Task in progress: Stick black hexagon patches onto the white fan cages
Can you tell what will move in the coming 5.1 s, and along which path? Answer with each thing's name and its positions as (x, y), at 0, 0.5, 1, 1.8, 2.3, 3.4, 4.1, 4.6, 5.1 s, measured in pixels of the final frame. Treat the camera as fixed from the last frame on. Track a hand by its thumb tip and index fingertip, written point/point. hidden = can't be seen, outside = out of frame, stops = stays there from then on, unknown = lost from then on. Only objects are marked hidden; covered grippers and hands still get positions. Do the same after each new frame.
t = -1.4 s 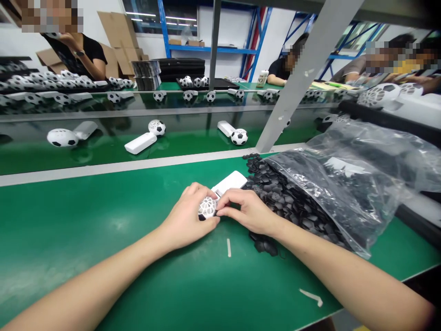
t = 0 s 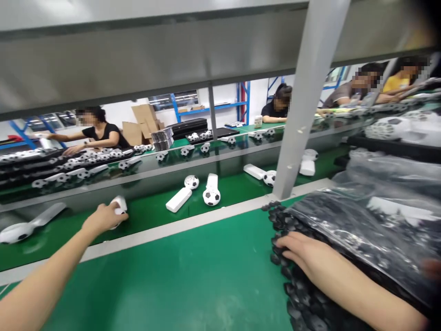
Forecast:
white soccer-ball handheld fan: (119, 209) (178, 300) (229, 308) (234, 310) (230, 301) (223, 299) (238, 300) (237, 302) (236, 295)
black hexagon patch: hidden hidden (264, 274) (245, 316) (235, 301) (223, 304) hidden hidden hidden
black hexagon patch: hidden hidden hidden hidden (263, 271) (246, 307) (241, 319) (229, 316) hidden
black hexagon patch: hidden hidden hidden hidden hidden hidden (286, 242) (263, 315) (250, 313)
left hand: (127, 212)/(121, 210) outside/(196, 283) (250, 319)/(227, 262) (252, 321)/(239, 265) (227, 303)/(229, 260) (251, 314)/(240, 273) outside/(250, 279) outside/(253, 285) (251, 321)/(253, 292)
right hand: (283, 250)/(281, 259) (270, 270)/(271, 277) (265, 271)/(257, 272) (250, 317)/(254, 305) (261, 279)/(255, 270) (246, 308)/(249, 290) (280, 248)/(282, 248) (267, 315)/(262, 321) (249, 319)/(259, 309)

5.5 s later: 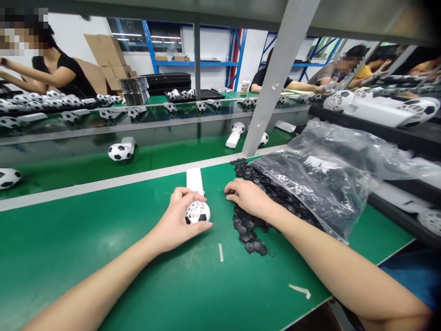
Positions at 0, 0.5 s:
black hexagon patch: (203, 218) (186, 218)
left hand: (207, 222)/(205, 202) (191, 226)/(205, 203)

